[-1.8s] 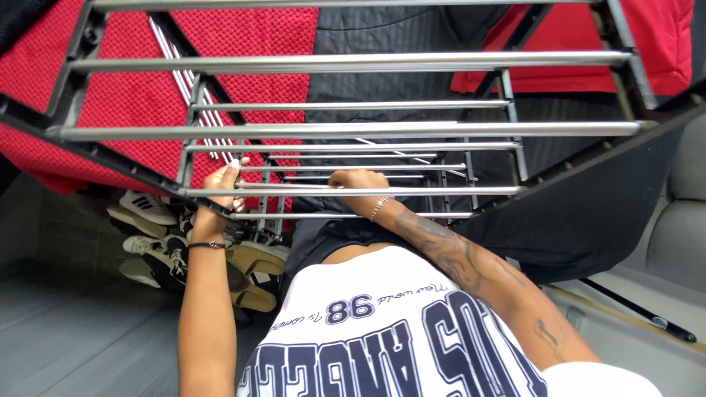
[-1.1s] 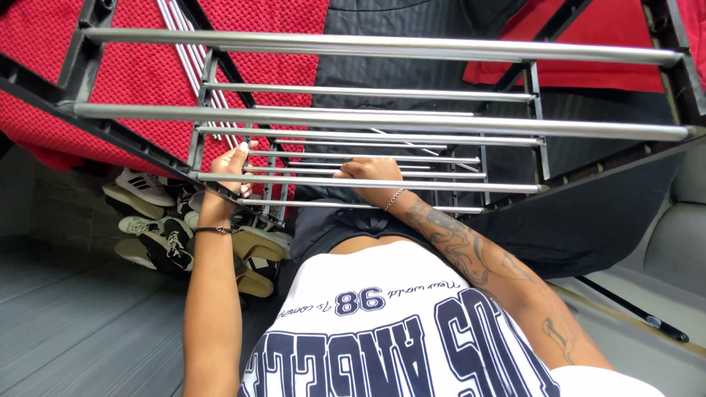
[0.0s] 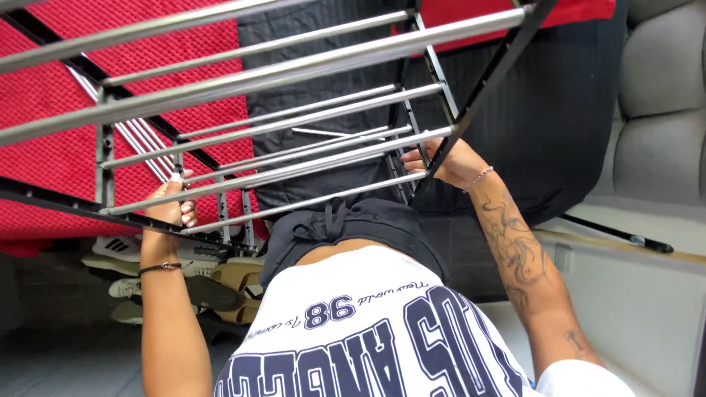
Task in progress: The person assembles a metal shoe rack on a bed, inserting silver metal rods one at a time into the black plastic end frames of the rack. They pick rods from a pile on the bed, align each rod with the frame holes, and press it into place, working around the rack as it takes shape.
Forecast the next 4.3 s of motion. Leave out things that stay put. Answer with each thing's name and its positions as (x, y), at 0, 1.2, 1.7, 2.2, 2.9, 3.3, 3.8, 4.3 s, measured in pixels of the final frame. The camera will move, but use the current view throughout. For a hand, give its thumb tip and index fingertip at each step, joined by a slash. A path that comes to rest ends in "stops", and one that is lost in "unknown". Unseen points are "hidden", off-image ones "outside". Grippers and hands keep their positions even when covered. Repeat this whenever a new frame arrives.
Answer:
metal shoe rack with black frames: (292, 127) (294, 128) (289, 119) (316, 134) (314, 117) (299, 127) (306, 105) (277, 98)
left hand: (176, 174)/(192, 172) (176, 183)/(193, 172) (160, 184)/(176, 178) (180, 197)/(196, 184) (202, 159)/(186, 142) (182, 159)/(175, 148) (131, 149)/(162, 140) (178, 193)/(190, 179)
right hand: (422, 139)/(414, 144) (428, 109)/(396, 118) (434, 115)/(405, 125) (421, 127)/(409, 129) (400, 124)/(402, 90) (404, 103)/(408, 95) (425, 87)/(416, 96) (397, 114)/(387, 114)

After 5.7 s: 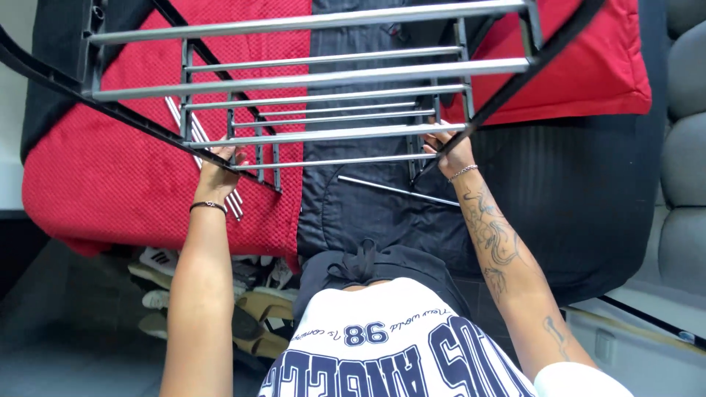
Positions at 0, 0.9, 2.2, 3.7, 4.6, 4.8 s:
metal shoe rack with black frames: (329, 94) (361, 99) (355, 112) (367, 100) (354, 81) (346, 75)
silver metal rod: (402, 192) (402, 192) (344, 188) (348, 184) (342, 186) (345, 198)
left hand: (230, 143)/(229, 136) (241, 199)/(220, 175) (288, 186)/(284, 177) (284, 183)/(280, 170) (279, 181)/(277, 172) (276, 182)/(274, 175)
right hand: (433, 125)/(437, 121) (433, 196)/(428, 180) (369, 191)/(367, 186) (367, 182)/(366, 177) (359, 178)/(361, 173) (361, 182)/(364, 178)

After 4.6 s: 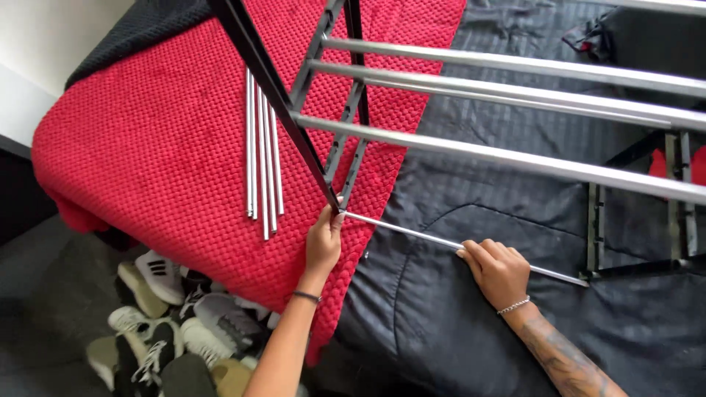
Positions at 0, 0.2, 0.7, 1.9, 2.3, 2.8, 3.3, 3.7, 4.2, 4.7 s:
metal shoe rack with black frames: (496, 110) (495, 96) (500, 98) (479, 153) (479, 159) (482, 157) (466, 163) (465, 163) (467, 168) (468, 162)
silver metal rod: (463, 247) (468, 251) (471, 256) (438, 242) (430, 256) (431, 256) (428, 260) (425, 260) (428, 261) (435, 260)
left hand: (341, 215)/(342, 203) (338, 214)/(338, 205) (333, 217)/(337, 207) (554, 290)/(578, 257) (565, 282)/(569, 274) (570, 278)/(571, 272) (569, 279)/(566, 277) (563, 280)/(563, 275) (562, 277)/(566, 274) (571, 281)/(571, 280)
right hand: (460, 250)/(464, 242) (467, 256)/(472, 251) (468, 259)/(471, 257) (668, 270)/(620, 256) (619, 274)/(599, 271) (628, 279)/(597, 272) (599, 236)/(600, 222) (585, 238)/(597, 214) (587, 238)/(594, 218) (589, 239)/(602, 217)

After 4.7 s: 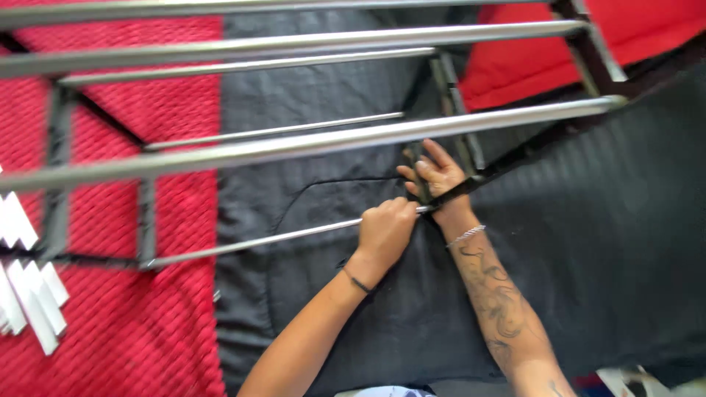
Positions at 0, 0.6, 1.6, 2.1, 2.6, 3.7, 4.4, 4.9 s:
metal shoe rack with black frames: (298, 116) (285, 48) (299, 95) (295, 77) (293, 89) stops
silver metal rod: hidden hidden hidden hidden hidden (99, 277) (353, 236) (316, 180)
left hand: (411, 213)/(412, 212) (86, 179)/(86, 165) (113, 178)/(115, 143) (130, 170)/(134, 155) (64, 225)/(81, 217) (38, 346)/outside (150, 258)/(174, 245) (112, 177)/(122, 167)
right hand: (421, 166)/(427, 141) (438, 140)/(441, 115) (416, 157)/(426, 132) (431, 150)/(436, 132) (252, 202)/(248, 188) (232, 300)/(215, 292) (383, 226)/(364, 220) (314, 186)/(295, 178)

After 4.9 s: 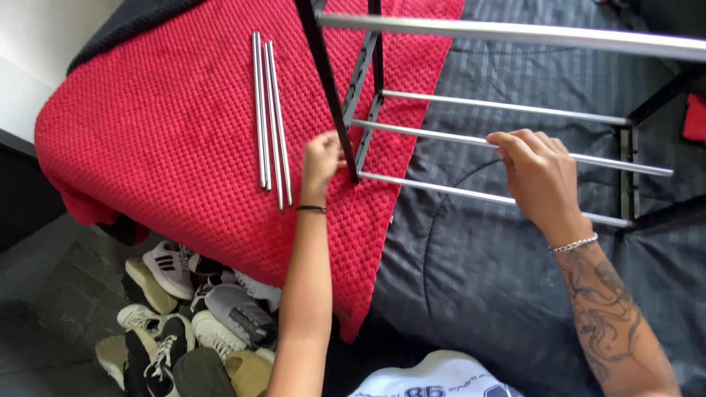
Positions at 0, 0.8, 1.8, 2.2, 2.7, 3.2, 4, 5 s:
metal shoe rack with black frames: (507, 66) (503, 66) (503, 68) (503, 68) (502, 61) (486, 74) (539, 56) (444, 60)
silver metal rod: (510, 146) (509, 158) (508, 159) (513, 157) (505, 164) (462, 155) (511, 166) (421, 238)
left hand: (336, 136)/(342, 132) (361, 128)/(368, 136) (362, 128)/(370, 136) (359, 130)/(369, 146) (355, 126)/(364, 142) (312, 131)/(317, 127) (374, 143)/(375, 142) (315, 165)/(317, 156)
right hand: (505, 152)/(492, 140) (501, 164)/(490, 153) (498, 163)/(493, 154) (496, 158)/(496, 154) (488, 167)/(487, 166) (459, 165)/(462, 159) (435, 158)/(432, 155) (384, 225)/(366, 208)

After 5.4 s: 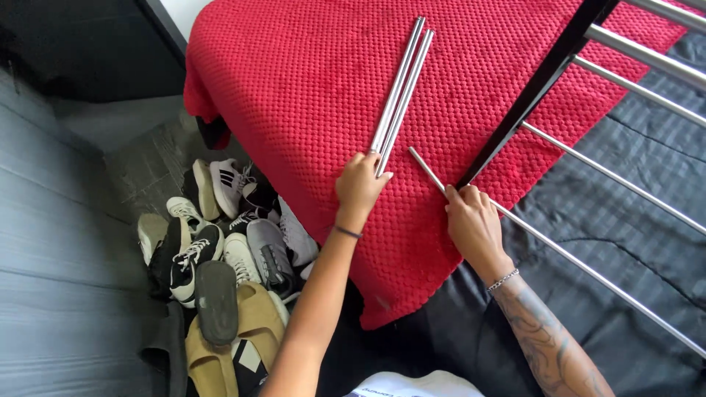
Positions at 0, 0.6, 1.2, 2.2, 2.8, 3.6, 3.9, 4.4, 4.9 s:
metal shoe rack with black frames: (612, 121) (612, 121) (612, 121) outside (679, 170) (683, 167) (685, 167) (690, 159) (673, 143)
silver metal rod: (485, 229) (573, 303) stops
silver metal rod: (397, 88) (389, 125) outside (627, 257) (618, 264) (618, 273) (617, 268) (603, 258) (574, 221)
left hand: (387, 175)/(377, 162) (369, 296)/(378, 306) (413, 261)/(419, 256) (501, 151)/(491, 158) (491, 156)/(486, 154) (496, 155)/(487, 152) (497, 155)/(488, 152) (488, 156)/(484, 151) (441, 113)/(444, 113)
right hand: (448, 209)/(447, 189) (421, 228)/(417, 193) outside (588, 237)/(583, 226) (580, 241)/(572, 229) (577, 246)/(572, 236) (578, 244)/(574, 232) (564, 236)/(560, 226) (559, 214)/(556, 207)

